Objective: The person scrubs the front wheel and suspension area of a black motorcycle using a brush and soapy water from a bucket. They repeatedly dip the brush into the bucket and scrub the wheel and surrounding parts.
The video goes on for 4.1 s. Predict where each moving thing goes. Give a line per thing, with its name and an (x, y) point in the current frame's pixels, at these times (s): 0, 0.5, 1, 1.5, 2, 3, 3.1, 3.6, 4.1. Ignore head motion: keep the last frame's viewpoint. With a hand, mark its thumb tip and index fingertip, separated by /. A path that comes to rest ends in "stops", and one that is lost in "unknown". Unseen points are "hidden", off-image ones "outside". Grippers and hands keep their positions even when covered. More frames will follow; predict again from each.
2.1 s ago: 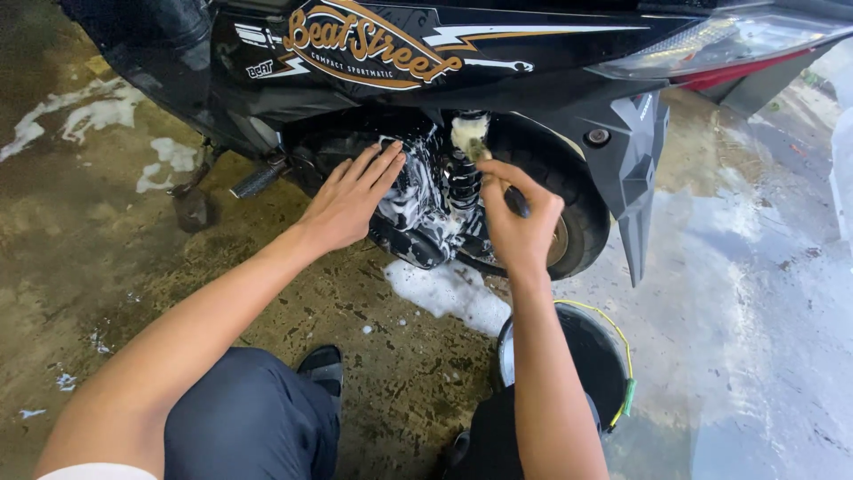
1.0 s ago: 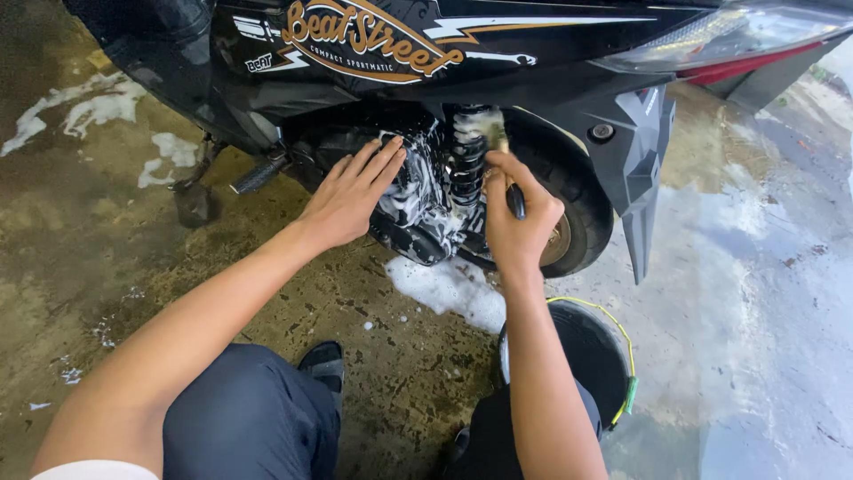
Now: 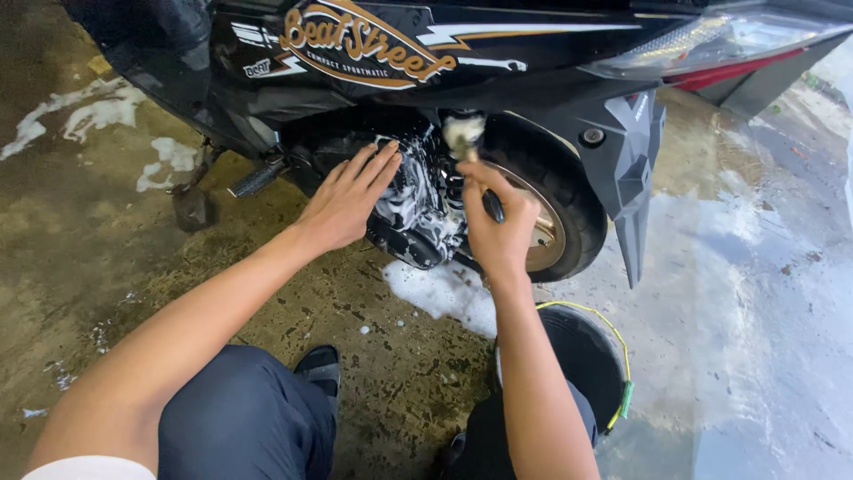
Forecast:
black-handled paintbrush: (476, 169) (487, 165) (483, 165) (509, 164) (503, 164) (491, 164) (489, 165) (468, 171) (472, 173)
right hand: (480, 178)/(466, 164) (489, 179)/(475, 168) (487, 178)/(473, 164) (505, 186)/(489, 172) (504, 185)/(491, 170) (491, 185)/(477, 173) (490, 185)/(474, 171) (473, 188)/(458, 174) (474, 188)/(460, 181)

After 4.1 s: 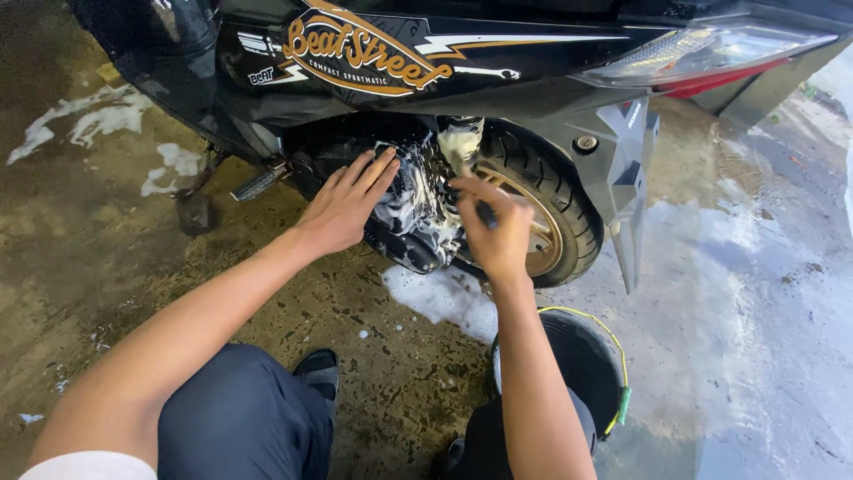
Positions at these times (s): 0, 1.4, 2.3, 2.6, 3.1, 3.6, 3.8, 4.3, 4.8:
black-handled paintbrush: (471, 177) (493, 169) (497, 165) (503, 165) (472, 274) (465, 245) (463, 255) (464, 310) (456, 339)
left hand: (349, 208)/(396, 164) (348, 206)/(395, 162) (348, 205)/(394, 159) (354, 205)/(396, 158) (359, 205)/(398, 157) (388, 237)/(418, 204) (386, 253)/(412, 224) (391, 297)/(420, 279) (396, 308)/(423, 288)
right hand: (473, 192)/(459, 185) (496, 187)/(482, 171) (499, 187)/(483, 171) (504, 182)/(491, 170) (463, 275)/(463, 274) (457, 257)/(457, 251) (458, 265)/(457, 255) (463, 310)/(464, 307) (467, 331)/(466, 332)

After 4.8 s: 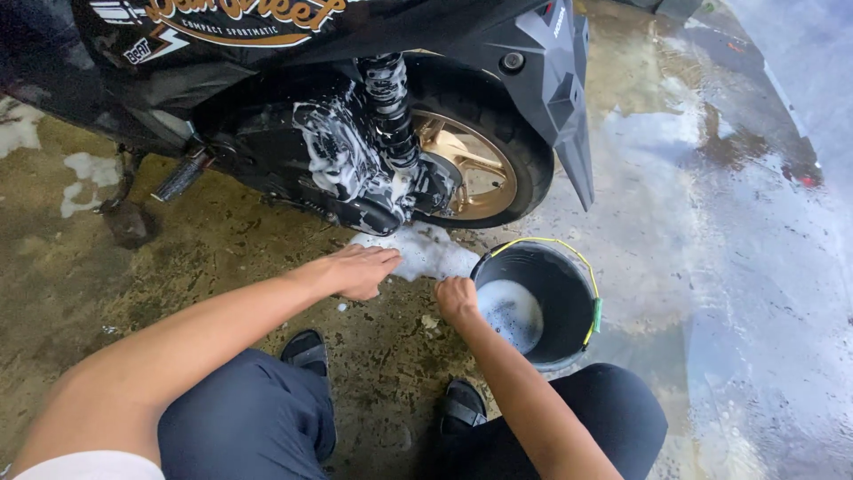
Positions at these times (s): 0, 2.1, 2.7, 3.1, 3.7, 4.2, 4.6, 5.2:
black-handled paintbrush: (440, 307) hidden hidden hidden (412, 191) (449, 314) (448, 312) (521, 232)
left hand: (368, 288)/(393, 262) (303, 223)/(309, 156) (335, 240)/(347, 197) (330, 254)/(336, 190) (349, 243)/(378, 202) (364, 289)/(395, 252) (365, 284)/(396, 245) (429, 266)/(461, 229)

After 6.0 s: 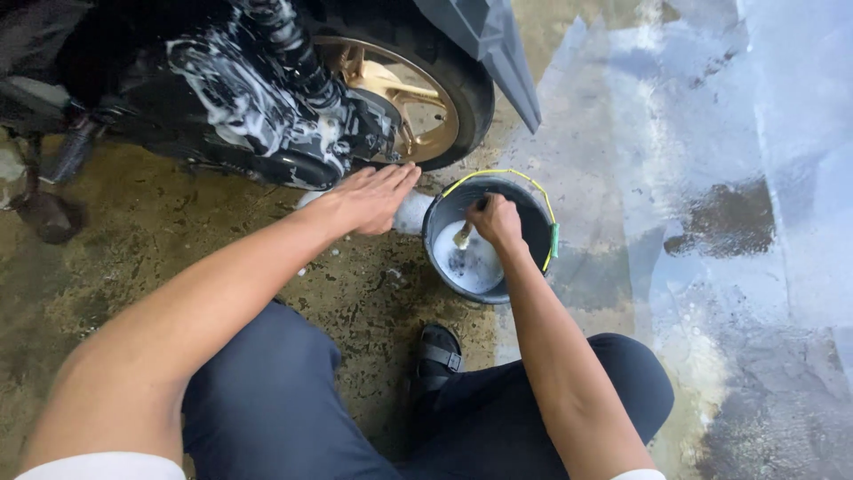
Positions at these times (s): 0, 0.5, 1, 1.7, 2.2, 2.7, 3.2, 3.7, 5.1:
black-handled paintbrush: (471, 223) (463, 187) (456, 137) (329, 17) outside (264, 6) (262, 17) (267, 23) (237, 38)
left hand: (384, 216)/(413, 172) (388, 211)/(416, 157) (345, 171)/(355, 108) (212, 151)/(186, 65) (219, 134)/(177, 47) (204, 131)/(161, 44) (220, 146)/(179, 55) (217, 151)/(177, 63) (192, 155)/(175, 68)
right hand: (474, 211)/(479, 214) (456, 171)/(469, 175) (456, 121)/(458, 120) (341, 18)/outside (308, 15)/outside (289, 21)/(261, 2) (273, 52)/(235, 19) (287, 55)/(246, 27) (257, 66)/(222, 49)

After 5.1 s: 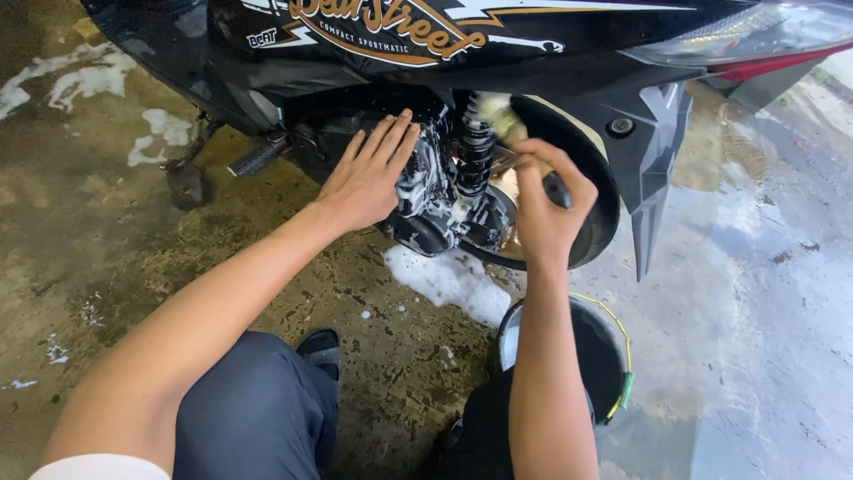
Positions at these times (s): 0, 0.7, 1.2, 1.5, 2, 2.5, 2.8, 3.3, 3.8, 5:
black-handled paintbrush: (522, 147) (502, 144) (512, 147) (499, 144) (521, 143) (512, 144) (523, 143) (511, 141) (519, 142) (517, 150)
right hand: (522, 166)/(512, 151) (508, 159)/(495, 146) (508, 161)/(494, 142) (511, 159)/(496, 141) (516, 159)/(504, 139) (519, 163)/(504, 142) (519, 161)/(504, 138) (504, 159)/(494, 140) (515, 162)/(500, 145) (522, 168)/(508, 154)

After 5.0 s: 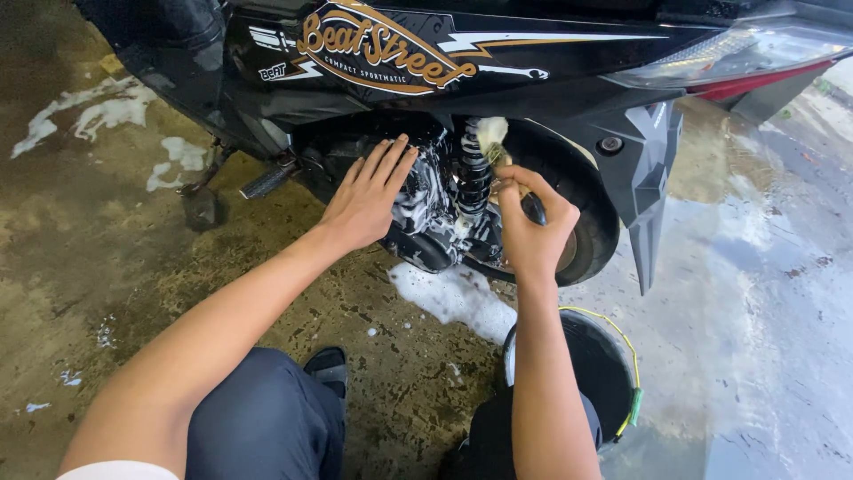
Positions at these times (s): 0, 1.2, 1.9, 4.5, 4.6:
black-handled paintbrush: (509, 171) (464, 222) (449, 318) hidden (519, 401)
left hand: (377, 200)/(415, 150) (417, 213)/(442, 172) (395, 310)/(420, 288) (447, 304)/(465, 283) (443, 305)/(457, 294)
right hand: (515, 187)/(501, 174) (464, 227)/(460, 217) (452, 319)/(453, 311) (534, 415)/(535, 400) (507, 316)/(497, 281)

